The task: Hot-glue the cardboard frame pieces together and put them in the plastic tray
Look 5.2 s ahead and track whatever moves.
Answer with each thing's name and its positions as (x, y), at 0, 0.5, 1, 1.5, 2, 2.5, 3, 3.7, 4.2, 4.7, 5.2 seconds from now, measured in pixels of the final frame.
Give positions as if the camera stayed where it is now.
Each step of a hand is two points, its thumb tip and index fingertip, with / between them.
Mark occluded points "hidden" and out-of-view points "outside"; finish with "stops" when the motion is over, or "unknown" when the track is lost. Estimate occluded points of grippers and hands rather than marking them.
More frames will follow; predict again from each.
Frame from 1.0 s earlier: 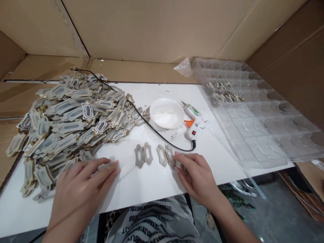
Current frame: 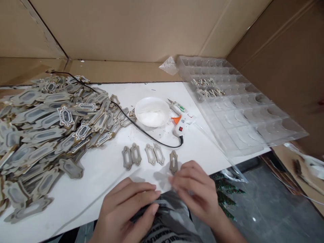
white hot glue gun: (180, 116) (180, 116) (180, 116) (180, 116) (180, 116) (181, 112) (190, 106) (210, 79) (188, 101) (168, 123) (169, 133)
gray ornate cardboard frame piece: (174, 162) (174, 159) (174, 158) (178, 156) (166, 165) (146, 152) (154, 154) (78, 105) (77, 106) (85, 111) (84, 111)
left hand: (150, 202)/(159, 198) (149, 200)/(161, 192) (150, 202)/(159, 195) (146, 184)/(148, 171) (169, 166)/(166, 154) (152, 150)/(147, 143) (163, 155)/(157, 143) (84, 98)/(81, 85) (92, 107)/(81, 98) (100, 114)/(84, 107) (100, 119)/(83, 111)
right hand: (176, 182)/(168, 184) (183, 160)/(175, 158) (181, 163)/(176, 155) (182, 161)/(190, 161) (174, 168)/(187, 164) (171, 127)/(183, 120) (184, 121)/(199, 122) (181, 120)/(183, 110) (161, 122)/(156, 116) (151, 140)/(154, 139) (153, 140)/(163, 142)

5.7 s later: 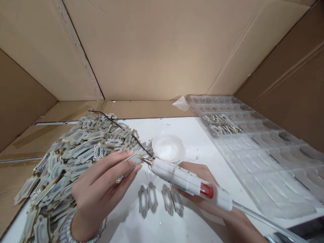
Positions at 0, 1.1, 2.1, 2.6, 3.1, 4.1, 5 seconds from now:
white hot glue gun: (186, 181) (185, 180) (189, 175) (217, 162) (201, 171) (201, 197) (197, 197)
gray ornate cardboard frame piece: (129, 167) (132, 165) (134, 165) (137, 170) (166, 186) (141, 172) (143, 173)
left hand: (136, 168)/(136, 163) (134, 167)/(135, 166) (135, 170)/(138, 170) (139, 173)/(138, 170) (174, 193)/(154, 172) (138, 167)/(150, 156) (141, 165)/(151, 156)
right hand: (175, 184)/(185, 192) (175, 180)/(192, 190) (175, 180)/(190, 186) (187, 166)/(187, 167) (171, 195)/(164, 180) (185, 189)/(181, 196) (183, 189)/(184, 198)

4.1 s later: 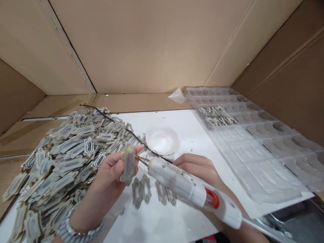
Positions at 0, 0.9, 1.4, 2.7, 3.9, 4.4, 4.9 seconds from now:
white hot glue gun: (187, 188) (185, 187) (187, 188) (194, 172) (195, 163) (196, 161) (194, 162)
gray ornate cardboard frame piece: (129, 165) (131, 167) (131, 167) (120, 160) hidden hidden hidden
gray ornate cardboard frame piece: (137, 192) (137, 192) (137, 192) (137, 192) (137, 192) (139, 192) (131, 185)
left hand: (124, 160)/(140, 150) (127, 158)/(141, 149) (128, 159)/(143, 150) (124, 157)/(127, 148) (119, 187)/(134, 177) (129, 193)/(143, 177) (129, 184)/(136, 180)
right hand: (174, 180)/(171, 187) (172, 180)/(174, 189) (174, 177)/(179, 190) (181, 167)/(190, 181) (180, 161)/(196, 173) (181, 161)/(196, 171) (180, 164)/(194, 174)

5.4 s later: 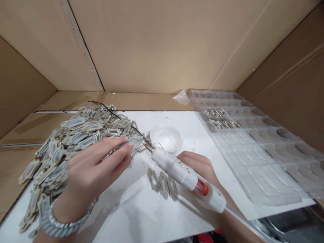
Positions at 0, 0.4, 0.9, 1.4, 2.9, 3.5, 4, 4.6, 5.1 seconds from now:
white hot glue gun: (183, 175) (176, 173) (173, 173) (172, 174) (187, 157) (188, 158) (196, 157) (181, 179) (180, 178)
gray ornate cardboard frame piece: (120, 148) (126, 149) (126, 150) (125, 150) (163, 174) (164, 182) (156, 172) (127, 158) (126, 160)
left hand: (127, 149)/(129, 151) (128, 153)/(132, 154) (128, 155)/(132, 156) (128, 153)/(132, 155) (155, 182)/(147, 168) (159, 171)/(169, 172) (155, 179)/(154, 154) (130, 162)/(119, 155) (128, 167)/(119, 161)
right hand: (179, 168)/(178, 178) (176, 169)/(175, 178) (172, 169)/(173, 177) (172, 168)/(173, 177) (166, 181)/(162, 163) (175, 193)/(169, 193) (173, 178)/(170, 165) (167, 182)/(171, 185) (167, 180)/(173, 186)

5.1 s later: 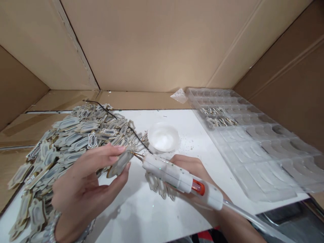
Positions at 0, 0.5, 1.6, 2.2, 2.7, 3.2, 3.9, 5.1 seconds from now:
white hot glue gun: (178, 178) (178, 177) (179, 176) (186, 160) (189, 161) (189, 157) (180, 166) (165, 173)
gray ornate cardboard frame piece: (120, 163) (120, 163) (119, 162) (122, 155) (122, 146) hidden hidden hidden
gray ornate cardboard frame piece: (151, 181) (151, 181) (151, 181) (151, 181) (151, 181) (153, 181) (123, 151) (124, 152)
left hand: (124, 169)/(114, 163) (122, 166)/(116, 162) (122, 166)/(114, 161) (126, 158)/(121, 149) (123, 148)/(121, 138) (143, 185)/(160, 168) (124, 155)/(127, 154) (125, 156)/(129, 158)
right hand: (164, 181)/(171, 187) (167, 180)/(173, 187) (167, 176)/(179, 188) (170, 163)/(182, 170) (172, 164)/(184, 171) (171, 159)/(180, 166) (170, 165)/(179, 175) (164, 171)/(168, 181)

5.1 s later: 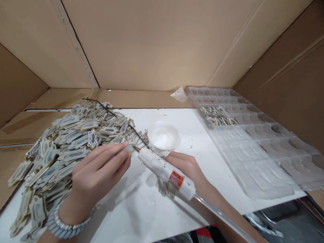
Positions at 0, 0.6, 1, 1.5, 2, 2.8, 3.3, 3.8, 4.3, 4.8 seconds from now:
white hot glue gun: (165, 171) (165, 171) (165, 171) (166, 170) (172, 160) (179, 159) (183, 152) (170, 180) (168, 179) (168, 178)
gray ornate cardboard frame piece: (124, 149) (125, 150) (125, 149) (125, 149) (131, 155) (155, 174) (159, 164) (121, 154) (125, 157) (125, 157)
left hand: (125, 154)/(129, 156) (125, 154)/(128, 157) (127, 154)/(128, 155) (126, 154)/(127, 155) (130, 162)/(130, 164) (155, 182)/(141, 168) (154, 172)/(155, 157) (117, 143)/(130, 139) (122, 146)/(131, 141) (125, 148)/(131, 142)
right hand: (164, 169)/(167, 178) (164, 168)/(168, 177) (164, 168)/(169, 177) (164, 169)/(171, 178) (170, 162)/(178, 172) (158, 179)/(160, 168) (161, 169)/(156, 161) (163, 175)/(162, 181) (163, 174)/(164, 179) (165, 171)/(166, 179)

